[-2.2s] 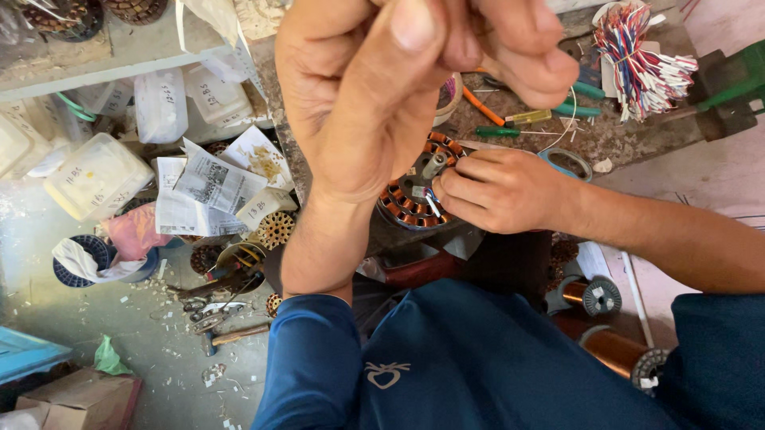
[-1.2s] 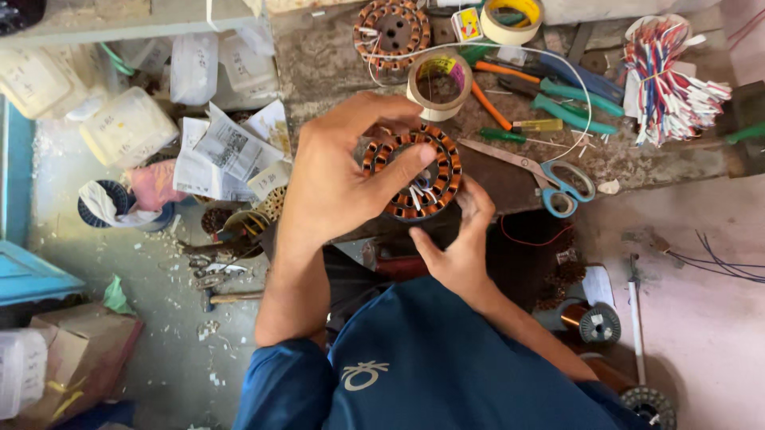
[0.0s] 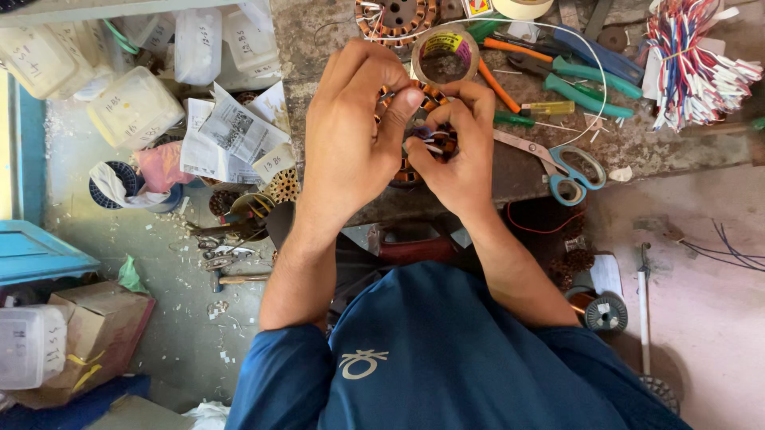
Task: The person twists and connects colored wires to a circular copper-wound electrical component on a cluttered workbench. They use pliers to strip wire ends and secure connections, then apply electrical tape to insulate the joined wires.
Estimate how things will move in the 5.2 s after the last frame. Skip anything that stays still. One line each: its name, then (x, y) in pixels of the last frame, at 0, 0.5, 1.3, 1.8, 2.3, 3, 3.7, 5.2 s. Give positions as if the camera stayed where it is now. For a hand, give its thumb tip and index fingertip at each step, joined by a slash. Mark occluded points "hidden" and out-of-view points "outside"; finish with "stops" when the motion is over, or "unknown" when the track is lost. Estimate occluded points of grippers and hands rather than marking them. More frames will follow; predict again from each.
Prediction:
left hand: (418, 96)/(403, 87) (427, 88)/(404, 82) (410, 98)/(397, 90) (401, 86)/(391, 87) (414, 97)/(399, 89) (413, 95)/(395, 82) (422, 94)/(403, 92) (400, 97)/(395, 84)

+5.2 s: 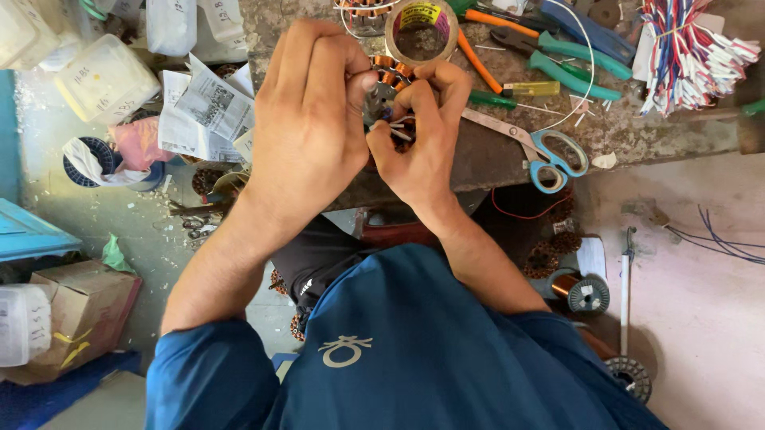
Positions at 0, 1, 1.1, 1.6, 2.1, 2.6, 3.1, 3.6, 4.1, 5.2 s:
red, blue and white lead wires: (396, 116) (385, 118) (384, 115) (377, 92) (383, 77) (390, 74) (383, 66) (384, 61) (377, 53) (382, 39)
left hand: (362, 81)/(351, 68) (369, 60)/(352, 58) (366, 64)/(348, 54) (352, 68)/(332, 49) (357, 75)/(325, 19) (365, 95)/(357, 20) (349, 96)/(333, 78) (368, 83)/(352, 71) (350, 53)/(339, 48) (367, 53)/(350, 54)

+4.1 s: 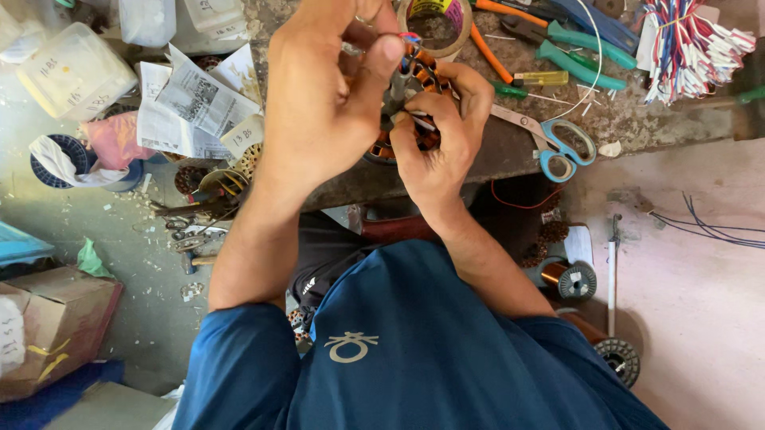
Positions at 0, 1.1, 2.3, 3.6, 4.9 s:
red, blue and white lead wires: (409, 42) (415, 27) (428, 32) (406, 35) (406, 34)
left hand: (391, 40)/(382, 35) (407, 41)/(393, 41) (422, 46)/(409, 35) (408, 46)/(384, 44) (400, 41)/(385, 36)
right hand: (405, 118)/(412, 106) (403, 112)/(413, 104) (406, 124)/(413, 108) (407, 144)/(403, 112) (406, 115)/(409, 109)

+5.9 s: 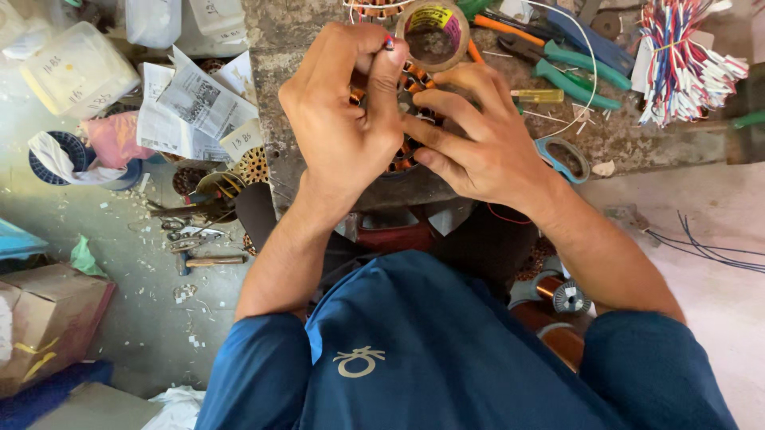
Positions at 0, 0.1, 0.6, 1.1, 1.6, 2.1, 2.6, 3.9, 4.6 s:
red, blue and white lead wires: (390, 45) (392, 49) (394, 44) (415, 64) (413, 62) (411, 53) (427, 68) (432, 83) (438, 84)
left hand: (398, 43)/(386, 48) (398, 44)/(386, 53) (401, 52)/(383, 62) (419, 80)/(399, 78) (415, 77)/(398, 75) (409, 68)/(395, 63) (417, 83)/(405, 74) (426, 83)/(424, 75) (441, 93)/(439, 80)
right hand: (414, 159)/(404, 126) (415, 156)/(408, 124) (434, 140)/(428, 131) (423, 154)/(427, 133) (418, 149)/(413, 127) (419, 147)/(409, 124) (428, 154)/(415, 128) (437, 85)/(454, 78) (469, 45)/(472, 66)

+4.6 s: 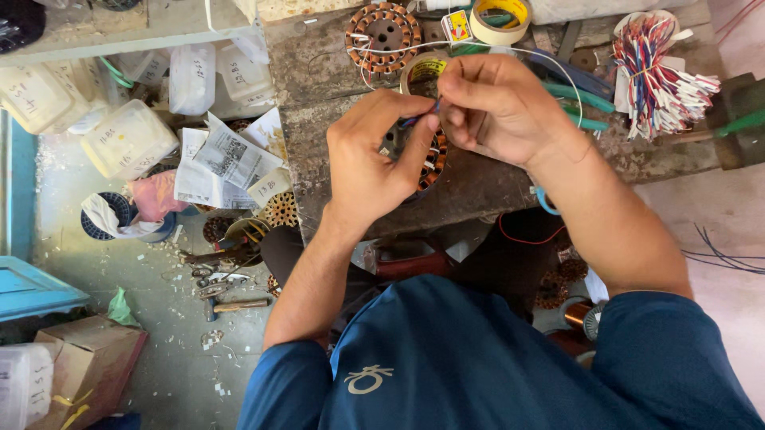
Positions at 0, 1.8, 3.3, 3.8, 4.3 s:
red, blue and white lead wires: (428, 112) (442, 95) (410, 110) (387, 107) (415, 114)
left hand: (430, 119)/(427, 108) (430, 108)/(428, 101) (403, 113)/(396, 106) (386, 120)/(363, 83) (417, 125)/(393, 77)
right hand: (451, 81)/(455, 97) outside outside (536, 43)/(544, 10) (422, 118)/(432, 106)

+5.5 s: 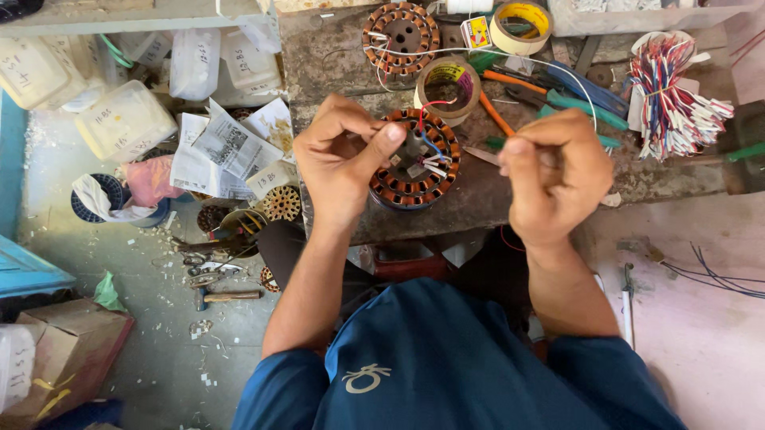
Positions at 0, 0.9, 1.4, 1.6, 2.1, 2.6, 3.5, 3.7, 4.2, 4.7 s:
yellow lighter: (540, 137) (540, 137) (540, 137) (540, 137) (540, 137) (538, 135) (489, 192) (465, 196) (455, 194) (456, 193)
left hand: (399, 130)/(383, 137) (409, 203)/(402, 192) (373, 169)/(363, 159) (381, 193)/(367, 172) (421, 215)/(414, 200) (430, 206)/(421, 195) (419, 195)/(401, 173) (404, 221)/(404, 187) (420, 209)/(484, 146) (426, 214)/(484, 151)
right hand: (515, 134)/(521, 146) (540, 195)/(542, 205) (435, 203)/(440, 183) (409, 205)/(417, 185) (454, 181)/(460, 173) (535, 144)/(530, 131) (488, 201)/(480, 184) (451, 202)/(476, 188) (443, 203)/(466, 191) (448, 201)/(466, 190)

